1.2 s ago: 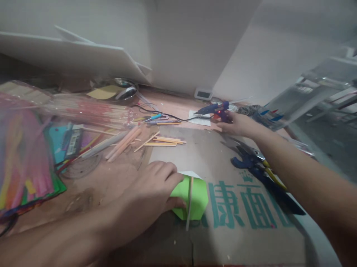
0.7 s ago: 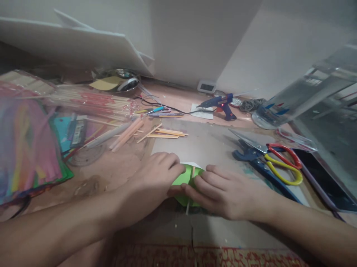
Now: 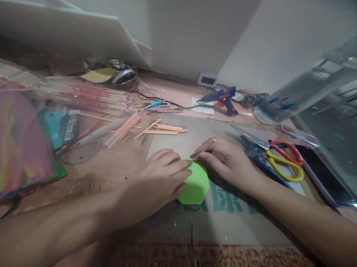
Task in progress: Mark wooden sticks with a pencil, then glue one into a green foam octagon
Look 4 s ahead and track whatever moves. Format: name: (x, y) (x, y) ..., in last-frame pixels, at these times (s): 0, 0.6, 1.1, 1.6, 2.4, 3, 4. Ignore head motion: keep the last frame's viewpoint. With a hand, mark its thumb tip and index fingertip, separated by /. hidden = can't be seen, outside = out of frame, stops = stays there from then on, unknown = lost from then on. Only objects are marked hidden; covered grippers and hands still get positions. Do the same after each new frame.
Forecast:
short wooden stick: (204, 150) (200, 152) (201, 151) (208, 156) (211, 153) (202, 150) (202, 150)
pink thread snips: (159, 107) (159, 107) (159, 107) hidden hidden hidden (185, 159)
left hand: (186, 184)/(190, 179) (181, 186)/(184, 181) (178, 177)/(177, 181) (208, 158)/(207, 153) (206, 151)/(204, 150) (186, 123)/(172, 132) (158, 138)/(157, 148)
right hand: (199, 153)/(197, 157) (196, 159)/(194, 157) (199, 155)/(197, 154) (200, 157)/(196, 157) (200, 155)/(196, 154) (209, 151)/(204, 151) (249, 192)/(240, 174)

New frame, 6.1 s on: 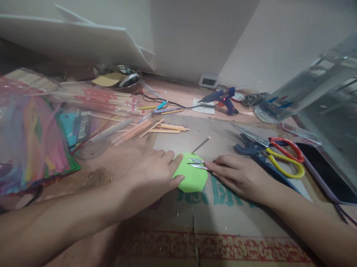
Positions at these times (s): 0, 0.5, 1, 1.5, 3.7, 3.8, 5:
left hand: (180, 177)/(179, 160) (180, 175)/(180, 158) (180, 174)/(184, 157) (180, 174)/(187, 160) (178, 176)/(185, 162) (177, 176)/(186, 161) (183, 167)/(181, 162)

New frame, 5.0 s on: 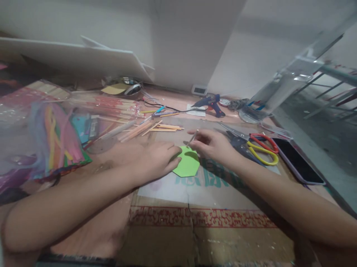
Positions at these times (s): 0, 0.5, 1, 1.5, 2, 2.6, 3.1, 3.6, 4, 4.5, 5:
short wooden stick: (192, 139) (189, 138) (192, 138) (191, 139) (193, 138) (193, 142) (180, 141) (183, 134) (183, 134) (181, 136) (177, 133)
left hand: (179, 159)/(178, 155) (179, 159)/(176, 156) (179, 158)/(178, 155) (180, 157)/(180, 152) (181, 157)/(180, 151) (181, 152)/(183, 142) (179, 144)/(184, 141) (178, 136)/(181, 134) (176, 134)/(170, 143) (181, 143)/(183, 140) (181, 145)/(181, 145)
right hand: (190, 143)/(187, 137) (185, 140)/(184, 145) (191, 135)/(188, 129) (203, 127)/(199, 117) (196, 137)/(188, 124) (190, 143)/(188, 146) (190, 142)/(187, 132) (185, 146)/(182, 138) (186, 145)/(184, 137) (185, 148)/(181, 140) (184, 150)/(180, 140)

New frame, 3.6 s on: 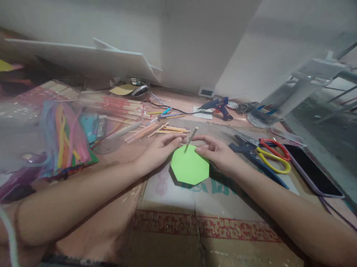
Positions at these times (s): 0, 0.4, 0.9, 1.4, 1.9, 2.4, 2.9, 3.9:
short wooden stick: (191, 140) (191, 140) (189, 140) (184, 137) (182, 139) (192, 151) (192, 149) (191, 140)
left hand: (185, 140)/(187, 137) (182, 137)/(176, 146) (188, 147)/(190, 143) (187, 149)/(187, 149) (185, 149)/(184, 150) (191, 151)/(184, 157) (191, 154)/(186, 159) (186, 152)/(187, 148)
right hand: (192, 150)/(189, 141) (193, 149)/(190, 140) (192, 152)/(187, 143) (191, 154)/(186, 143) (192, 150)/(189, 141) (193, 143)/(192, 145) (188, 153)/(195, 157) (197, 139)/(201, 142)

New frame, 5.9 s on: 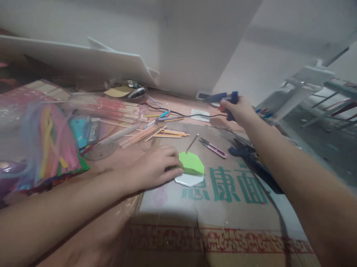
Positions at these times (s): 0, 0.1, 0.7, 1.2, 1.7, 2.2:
blue hot glue gun: (222, 99) (236, 91) (239, 169) (215, 181) (209, 181) (213, 181)
right hand: (220, 99)/(226, 100) (227, 94)/(233, 96) (232, 179)/(231, 176) (206, 188)/(211, 186) (202, 188)/(215, 188) (207, 187)/(208, 184)

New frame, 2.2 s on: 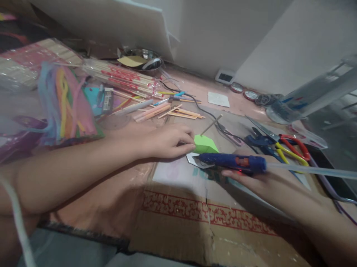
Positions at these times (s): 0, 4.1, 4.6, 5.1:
blue hot glue gun: (235, 162) (254, 163) (268, 159) hidden
left hand: (195, 147)/(190, 153) (193, 148)/(188, 153) (188, 151)/(190, 151) (193, 151)/(192, 150)
right hand: (222, 169)/(220, 168) (240, 171)/(237, 159) (252, 172)/(254, 157) unknown

